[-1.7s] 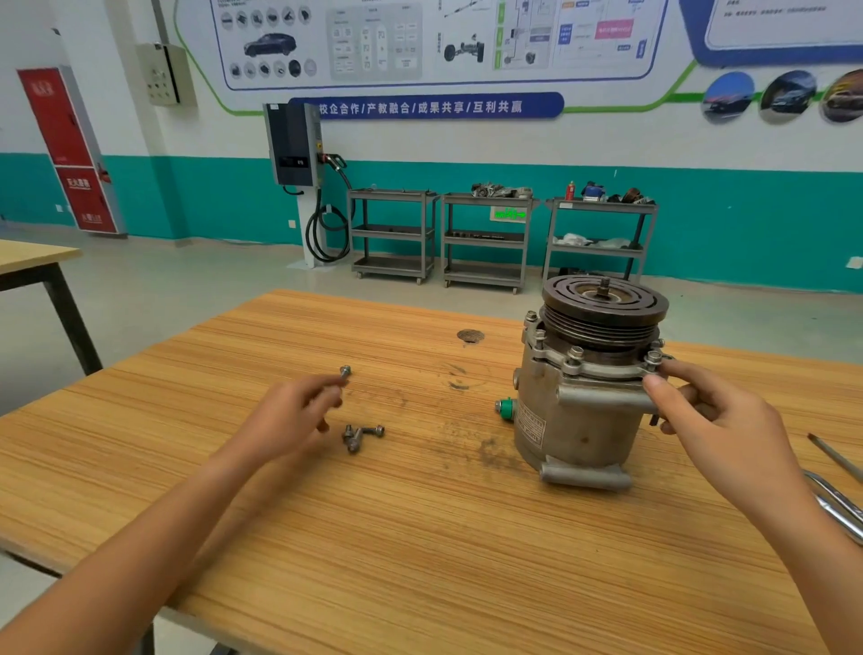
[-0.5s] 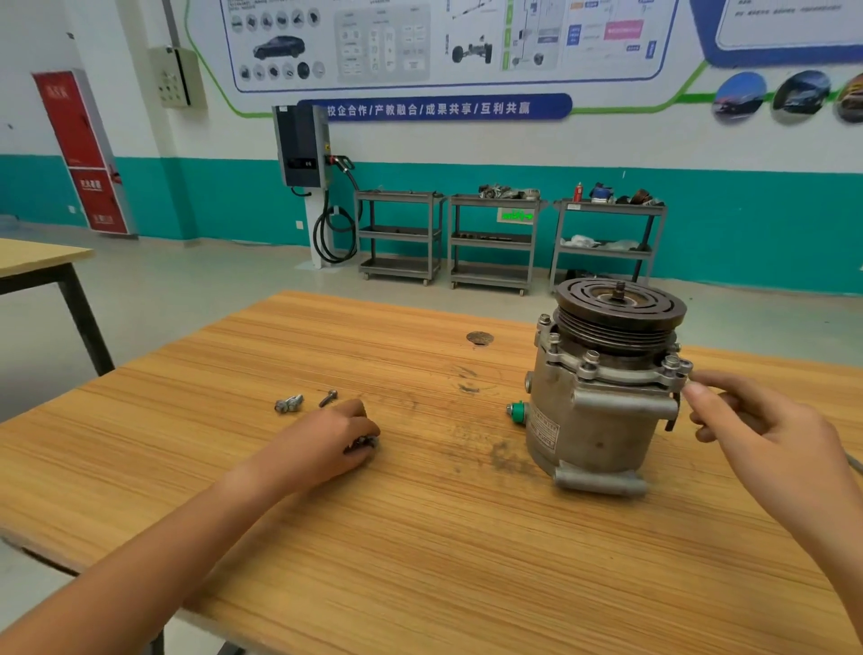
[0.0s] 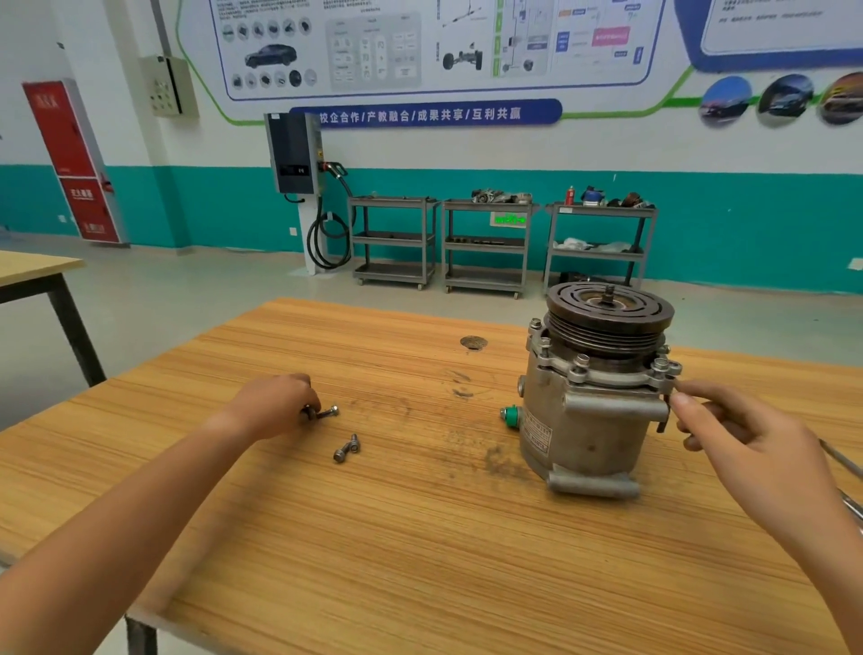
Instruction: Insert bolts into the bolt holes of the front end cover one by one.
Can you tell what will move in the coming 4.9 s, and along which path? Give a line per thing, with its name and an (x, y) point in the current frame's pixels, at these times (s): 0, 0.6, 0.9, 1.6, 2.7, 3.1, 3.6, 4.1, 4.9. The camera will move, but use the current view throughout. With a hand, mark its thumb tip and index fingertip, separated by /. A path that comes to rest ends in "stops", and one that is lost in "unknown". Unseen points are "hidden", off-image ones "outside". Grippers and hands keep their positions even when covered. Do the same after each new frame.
metal AC compressor with pulley: (595, 390) (595, 390) (595, 390) (595, 390) (601, 393) (597, 391) (554, 399) (548, 397) (579, 368)
short steel bolt: (309, 411) (236, 406) (234, 420) (254, 417) stops
short steel bolt: (353, 443) (353, 443) (353, 443) hidden (658, 505) (746, 381) (665, 362) (601, 379) hidden
short steel bolt: (328, 412) (319, 428) (319, 428) (344, 446) hidden hidden hidden hidden (596, 482)
left hand: (307, 403)/(323, 398) (243, 410)/(248, 397) (250, 423)/(251, 408) (333, 446)/(348, 435) (584, 378)/(570, 423) (568, 386)/(565, 423) (488, 376)/(484, 407) (481, 370)/(480, 400) (640, 490)/(638, 448)
right hand: (669, 393)/(665, 389) (661, 384)/(657, 360) (656, 381)/(660, 353) (358, 436)/(364, 430) (641, 488)/(638, 494) (731, 373)/(727, 368) (640, 376)/(654, 347) (601, 376)/(585, 365) (591, 494)/(593, 506)

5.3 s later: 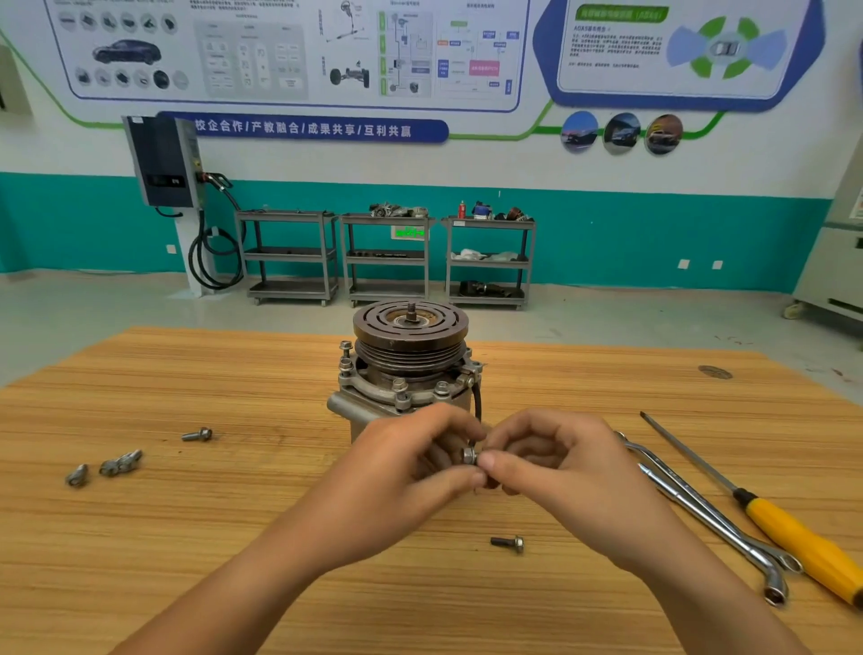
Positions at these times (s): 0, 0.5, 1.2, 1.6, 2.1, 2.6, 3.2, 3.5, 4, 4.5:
metal AC compressor with pulley: (410, 378) (416, 410) (415, 410) (412, 410) (413, 409) (415, 409) (415, 408) (415, 408) (429, 414) (454, 419)
short steel bolt: (508, 543) (508, 543) (508, 543) (508, 543) (504, 548) (504, 327) (482, 357) (473, 356) hidden hidden
short steel bolt: (471, 456) (513, 325) (476, 340) (475, 358) hidden hidden hidden hidden hidden hidden
left hand: (489, 473)/(496, 431) (399, 399)/(392, 372) (393, 388)/(406, 371) (427, 431)/(336, 343) (405, 439)/(346, 345) (374, 432)/(360, 348) (375, 432)/(360, 352) (378, 429)/(363, 355) (421, 428)/(366, 370) (439, 466)/(376, 375)
right hand: (471, 458)/(476, 462) (507, 323)/(506, 311) (473, 343)/(471, 326) (483, 360)/(468, 333) (490, 562)/(502, 549) (503, 328)/(514, 326) (481, 343)/(474, 332) (484, 362)/(471, 339) (621, 456)/(609, 448) (656, 472)/(665, 474)

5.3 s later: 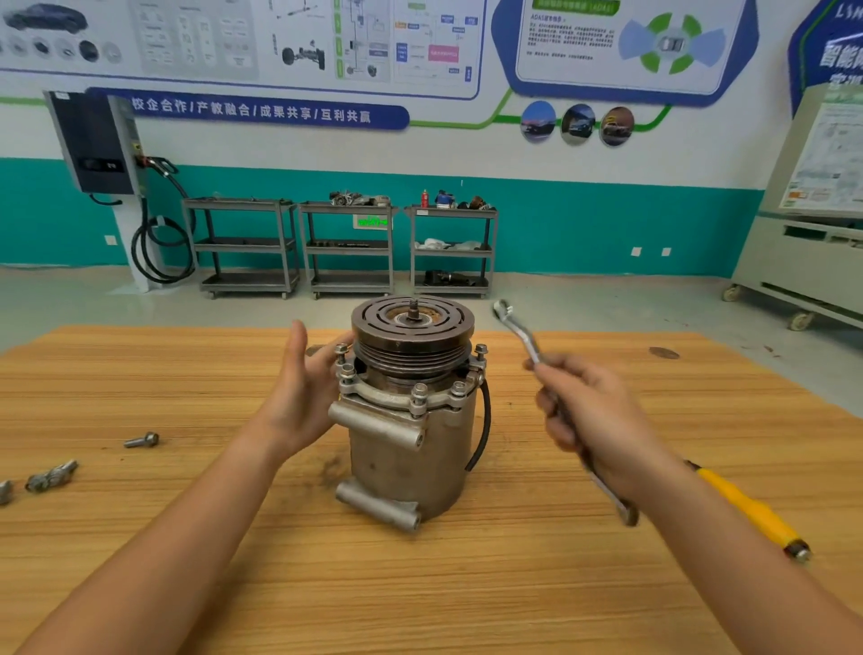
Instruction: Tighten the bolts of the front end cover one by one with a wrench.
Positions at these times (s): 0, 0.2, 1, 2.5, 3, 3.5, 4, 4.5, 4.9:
metal AC compressor with pulley: (411, 409) (413, 407) (380, 420) (397, 396) (397, 396) (408, 396) (430, 396) stops
chrome double-ended ring wrench: (564, 412) (521, 420) (562, 360) (499, 388) (446, 416) (519, 393) (618, 384) (610, 371) (570, 331)
left hand: (321, 314)/(378, 339) (351, 316)/(403, 346) (367, 448)/(342, 362) (392, 405)/(421, 424) (355, 387)/(371, 367) (425, 448)/(372, 356) (476, 430)/(366, 384) (383, 396)/(326, 334) (399, 394)/(370, 335)
right hand: (531, 367)/(519, 368) (503, 372)/(485, 367) (548, 328)/(562, 284) (529, 326)/(497, 327) (464, 425)/(453, 394) (527, 387)/(493, 329) (587, 372)/(547, 354) (542, 370)/(509, 319) (580, 350)/(547, 331)

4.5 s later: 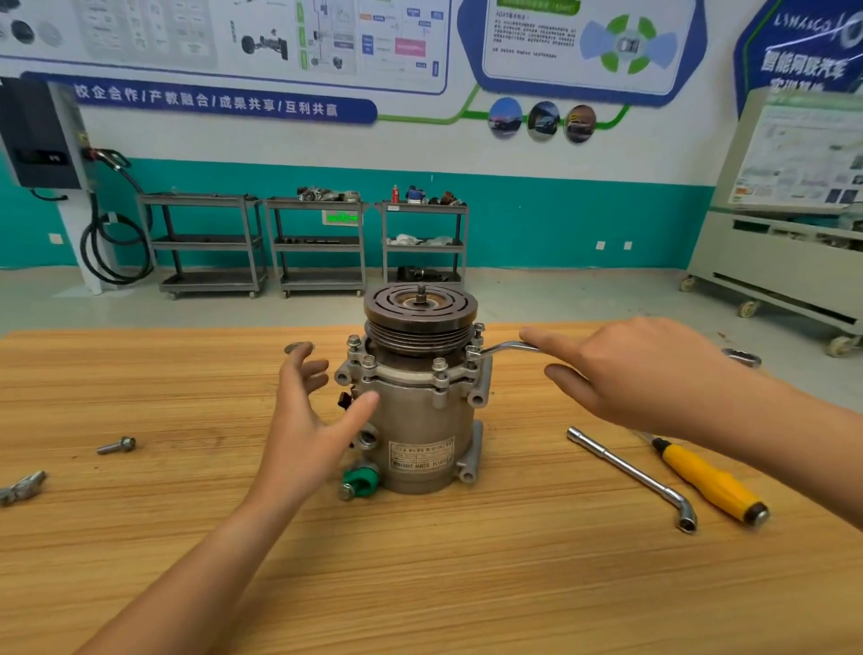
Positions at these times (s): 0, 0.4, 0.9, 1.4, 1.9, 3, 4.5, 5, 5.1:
chrome double-ended ring wrench: (600, 352) (548, 321) (576, 382) (574, 433) (542, 370) (545, 324) (622, 367) (616, 383) (619, 368)
left hand: (373, 389)/(312, 329) (388, 387)/(356, 330) (377, 384)/(354, 353) (380, 392)/(352, 354) (392, 416)/(351, 357) (445, 424)/(355, 343) (441, 422)/(358, 348) stops
right hand: (529, 357)/(496, 309) (561, 338)/(530, 320) (552, 369)/(513, 311) (519, 398)/(482, 378) (515, 296)/(483, 298) (536, 321)/(514, 295) (568, 348)/(557, 356) (551, 358)/(544, 326) (535, 347)/(552, 354)

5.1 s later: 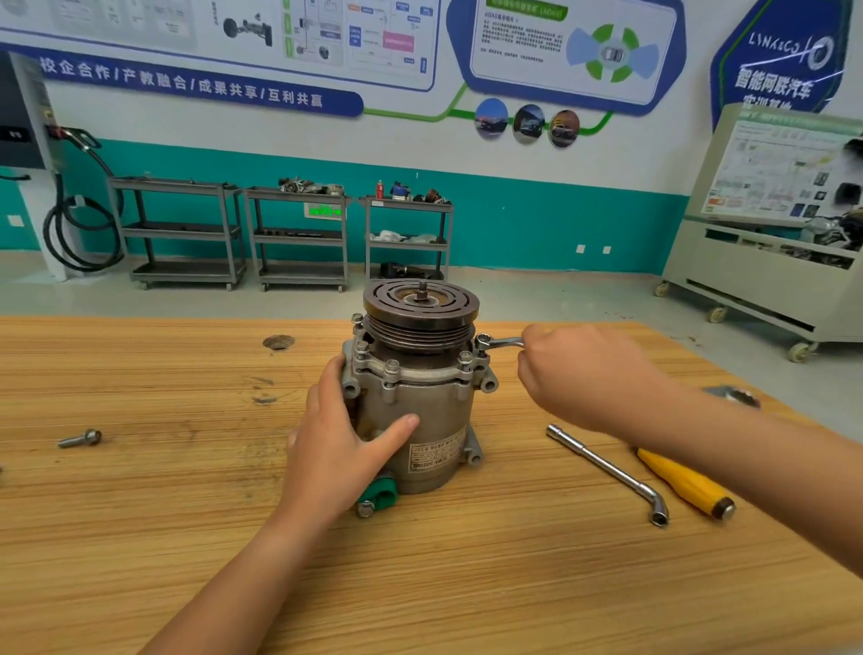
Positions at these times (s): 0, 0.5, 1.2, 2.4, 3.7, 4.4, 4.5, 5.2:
metal AC compressor with pulley: (418, 386) (417, 385) (417, 387) (418, 386) (413, 387) (381, 381) stops
chrome double-ended ring wrench: (600, 365) (504, 323) (604, 349) (613, 368) (321, 427) (398, 456) (419, 453) (498, 463)
left hand: (419, 415)/(344, 343) (418, 418)/(343, 343) (415, 417)/(345, 347) (408, 413)/(339, 344) (309, 449)/(316, 451) (393, 495)/(391, 519) (424, 492)/(428, 516) (422, 346)/(441, 384)
right hand: (518, 343)/(535, 350) (509, 308)/(475, 292) (554, 332)/(511, 312) (549, 303)/(540, 323) (435, 394)/(470, 352) (387, 420)/(360, 440) (401, 419)/(371, 432) (474, 414)/(434, 466)

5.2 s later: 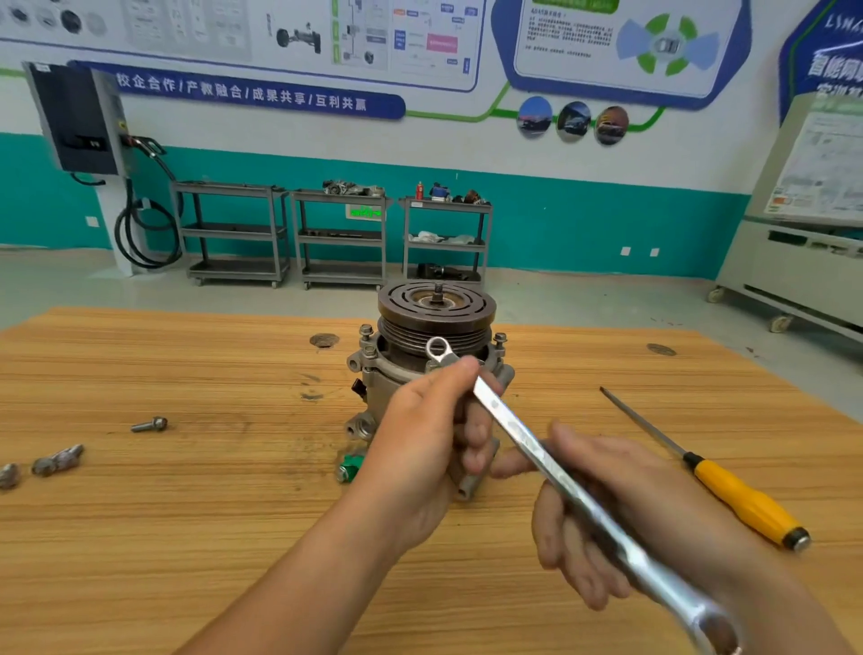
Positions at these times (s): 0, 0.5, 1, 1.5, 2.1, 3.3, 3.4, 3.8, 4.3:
metal AC compressor with pulley: (430, 351) (430, 351) (431, 389) (457, 388) (460, 381) stops
chrome double-ended ring wrench: (560, 477) (588, 446) (651, 410) (675, 400) (658, 323) (646, 303) (650, 310) (663, 350) (568, 432)
left hand: (478, 351)/(498, 392) (496, 360)/(518, 405) (423, 447)/(386, 353) (481, 443)/(385, 390) (441, 442)/(398, 380) (427, 438)/(395, 383) stops
right hand: (537, 425)/(494, 475) (538, 398)/(528, 385) (610, 379)/(611, 374) (625, 370)/(621, 365) (617, 316)/(606, 314) (613, 300)/(610, 306) (615, 305)/(610, 308) (619, 337)/(614, 338) (539, 374)/(519, 355)

